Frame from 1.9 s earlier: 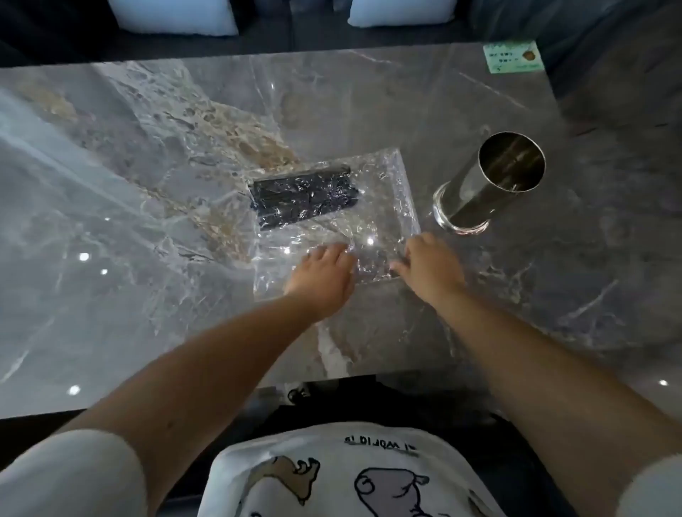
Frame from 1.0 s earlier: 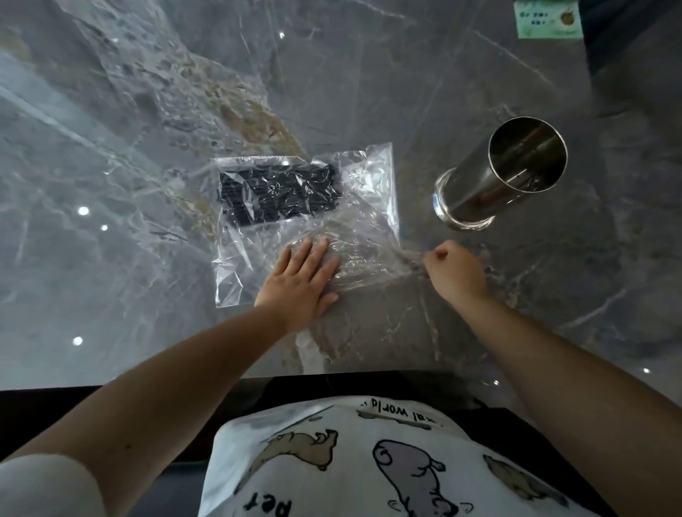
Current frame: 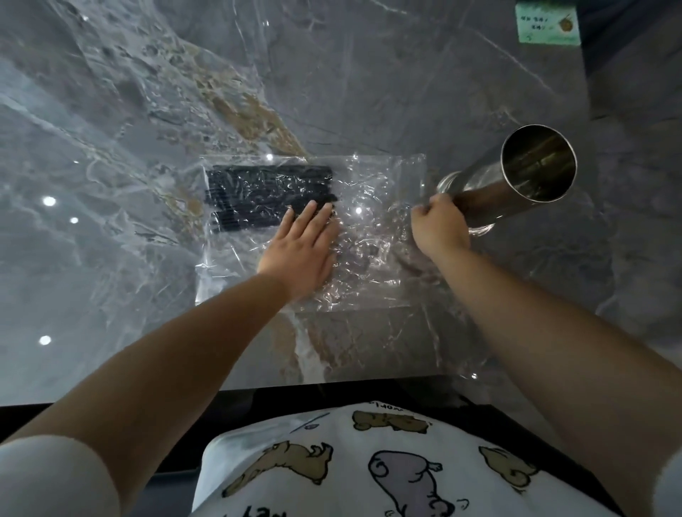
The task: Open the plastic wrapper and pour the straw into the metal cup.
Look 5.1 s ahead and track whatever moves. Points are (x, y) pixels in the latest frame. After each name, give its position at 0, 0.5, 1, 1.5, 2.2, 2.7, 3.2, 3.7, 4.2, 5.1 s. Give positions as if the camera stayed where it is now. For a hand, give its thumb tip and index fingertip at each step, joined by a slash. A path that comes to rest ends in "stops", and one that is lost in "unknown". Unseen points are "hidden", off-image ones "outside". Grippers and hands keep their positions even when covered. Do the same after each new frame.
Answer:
clear plastic wrapper: (314, 231) (316, 244) (313, 329) (283, 394) (481, 259) outside outside outside outside outside
bundle of black straws: (269, 196) (270, 206) (268, 285) (257, 358) (367, 282) (426, 133) (427, 112) (494, 118) (547, 112) (572, 143)
left hand: (335, 251)/(334, 217) (257, 335)/(250, 295) (222, 406)/(244, 374) (199, 299)/(212, 286) outside (293, 159)/(294, 134) (285, 77)/(307, 67) outside outside outside
right hand: (422, 205)/(431, 205) (360, 334)/(363, 291) (383, 399)/(378, 374) (447, 307)/(442, 298) (509, 89)/(501, 102) outside outside outside outside outside

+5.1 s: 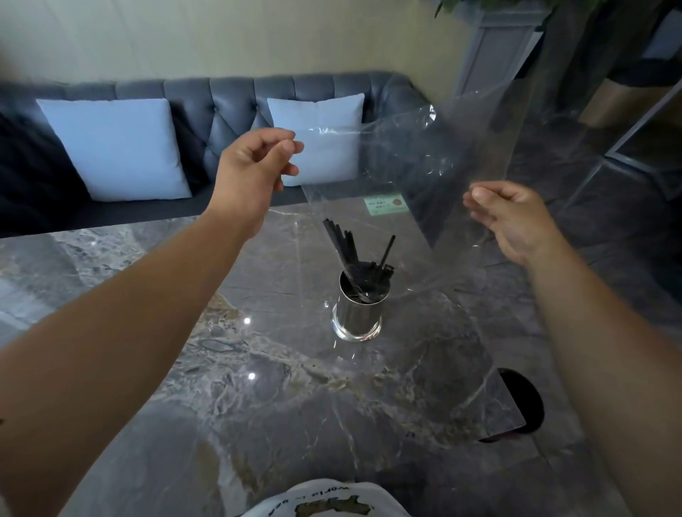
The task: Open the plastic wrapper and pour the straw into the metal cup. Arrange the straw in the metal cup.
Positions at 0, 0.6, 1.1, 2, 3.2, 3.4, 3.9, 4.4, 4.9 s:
clear plastic wrapper: (396, 192) (399, 181) (401, 156) (176, 289) (204, 321) (194, 323) (205, 323) stops
left hand: (287, 141)/(290, 136) (309, 169)/(316, 165) (292, 143)/(301, 141) (78, 258)/(82, 266) (173, 363)/(175, 345) (182, 356)/(180, 333) (329, 327)/(318, 300) (378, 314)/(331, 276) (366, 293)/(342, 281)
right hand: (475, 192)/(472, 188) (481, 182)/(474, 178) (487, 150)/(482, 146) (230, 265)/(228, 267) (229, 344)/(240, 313) (246, 354)/(254, 329) (399, 323)/(405, 321) (369, 296)/(374, 292) (365, 259)/(360, 252)

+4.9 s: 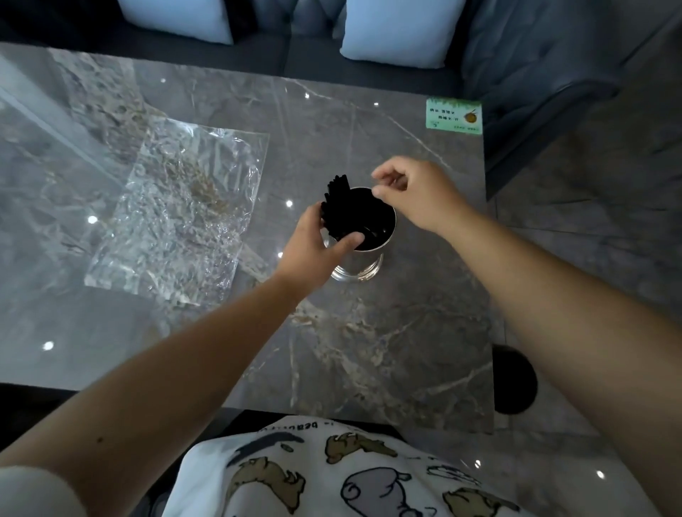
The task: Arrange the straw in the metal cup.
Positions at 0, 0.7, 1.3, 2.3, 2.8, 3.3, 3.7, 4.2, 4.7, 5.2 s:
single black straw: hidden hidden hidden hidden hidden (362, 154) (276, 226) (273, 240) (285, 192) (270, 206)
single black straw: hidden hidden hidden hidden hidden hidden hidden hidden (360, 164) (271, 221)
left hand: (359, 236)/(336, 211) (354, 238)/(333, 207) (334, 208)/(339, 196) (332, 224)/(333, 209) (322, 232)/(327, 206) (337, 159)/(346, 141) (279, 205)/(289, 206) (277, 216)/(282, 219) (290, 169)/(305, 175) (273, 182)/(289, 182)
right hand: (374, 191)/(371, 178) (332, 188)/(326, 183) (420, 161)/(411, 167) (391, 177)/(385, 178) (372, 182)/(371, 182) (406, 70)/(407, 73) (405, 155)/(402, 154) (366, 187)/(366, 182) (417, 81)/(401, 84) (390, 136)/(387, 143)

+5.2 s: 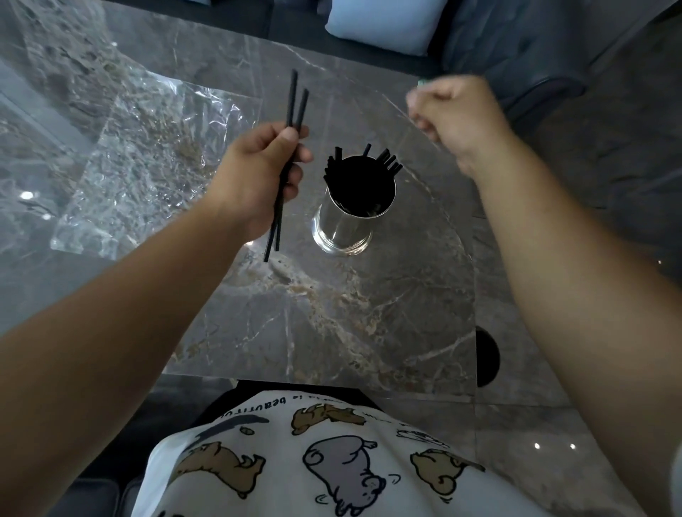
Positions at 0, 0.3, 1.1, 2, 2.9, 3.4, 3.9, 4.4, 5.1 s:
single black straw: (286, 160) (268, 188) (268, 181) (285, 185) (264, 231) (268, 226) (263, 226) (263, 227) (275, 228)
single black straw: (286, 176) (270, 202) (270, 194) (283, 200) (263, 242) (269, 238) (264, 237) (265, 238) (275, 239)
single black straw: hidden hidden (377, 149) (294, 181) (269, 228) (273, 224) (269, 224) (269, 226) (281, 226)
left hand: (291, 134)/(307, 135) (272, 161)/(286, 163) (272, 155)/(285, 156) (298, 155)/(307, 162) (269, 202)/(282, 204) (274, 197)/(286, 199) (266, 196)/(279, 198) (268, 198)/(281, 200) (281, 198)/(293, 201)
right hand: (406, 99)/(404, 105) (380, 160)/(382, 161) (402, 124)/(395, 119) (370, 74)/(367, 100) (382, 169)/(376, 170) (382, 172)/(388, 153) (371, 161)/(366, 133) (360, 152)/(357, 147) (374, 168)/(376, 136)

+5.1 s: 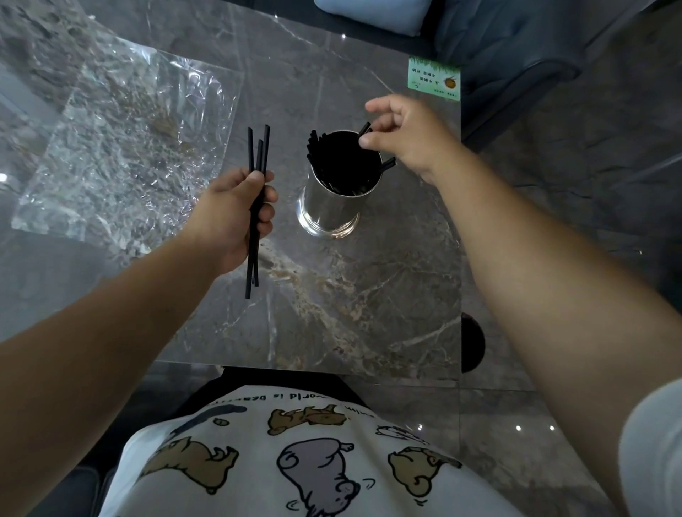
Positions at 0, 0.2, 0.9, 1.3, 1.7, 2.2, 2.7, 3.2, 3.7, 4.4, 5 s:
right hand: (359, 145)/(362, 112) (385, 145)/(386, 110) (324, 192)/(319, 96) (315, 142)/(347, 115) (356, 147)/(361, 119) (374, 140)/(372, 125) (348, 142)/(346, 123) (363, 143)/(357, 127) (372, 144)/(364, 133) (408, 125)/(394, 113) (364, 145)/(353, 133)

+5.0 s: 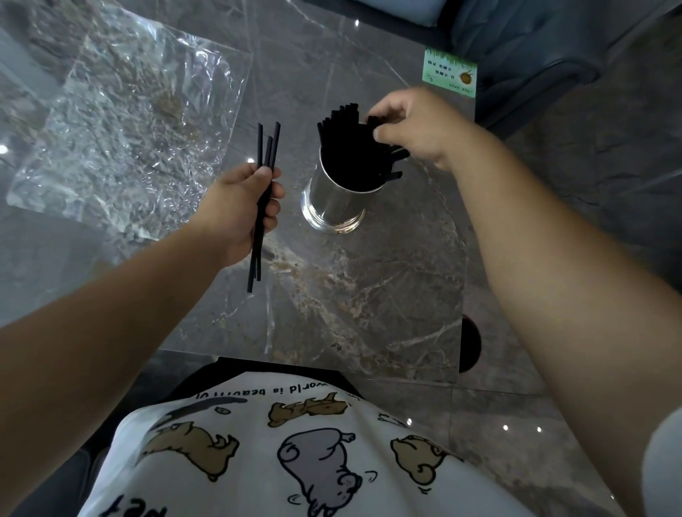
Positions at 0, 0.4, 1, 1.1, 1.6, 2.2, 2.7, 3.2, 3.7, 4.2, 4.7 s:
single black straw: (260, 203) (264, 202) (264, 202) (263, 201) (267, 202) (269, 198) (270, 191) (268, 148) (281, 196) (273, 207) (273, 206)
single black straw: (260, 214) (264, 215) (264, 215) (263, 214) (267, 213) (270, 210) (269, 202) (276, 160) (286, 207) (278, 214) (279, 213)
single black straw: (266, 201) (271, 202) (270, 202) (270, 201) (273, 201) (276, 197) (276, 190) (280, 146) (292, 195) (282, 204) (283, 202)
single black straw: hidden hidden hidden hidden hidden hidden (376, 128) (392, 73) (283, 214) (276, 221) (276, 220)
left hand: (267, 171)/(280, 175) (272, 173)/(284, 176) (271, 173)/(284, 176) (272, 171)/(284, 175) (274, 172)/(287, 176) (277, 168)/(289, 172) (277, 160)/(290, 165) (280, 112)/(292, 125) (296, 160)/(303, 171) (282, 168)/(300, 177) (283, 168)/(302, 175)
right hand: (375, 138)/(364, 125) (354, 131)/(352, 98) (369, 128)/(360, 113) (373, 124)/(365, 107) (381, 124)/(370, 101) (372, 135)/(368, 114) (383, 104)/(383, 97) outside/(469, 3) (338, 118)/(336, 118) (350, 132)/(357, 120) (368, 136)/(363, 115)

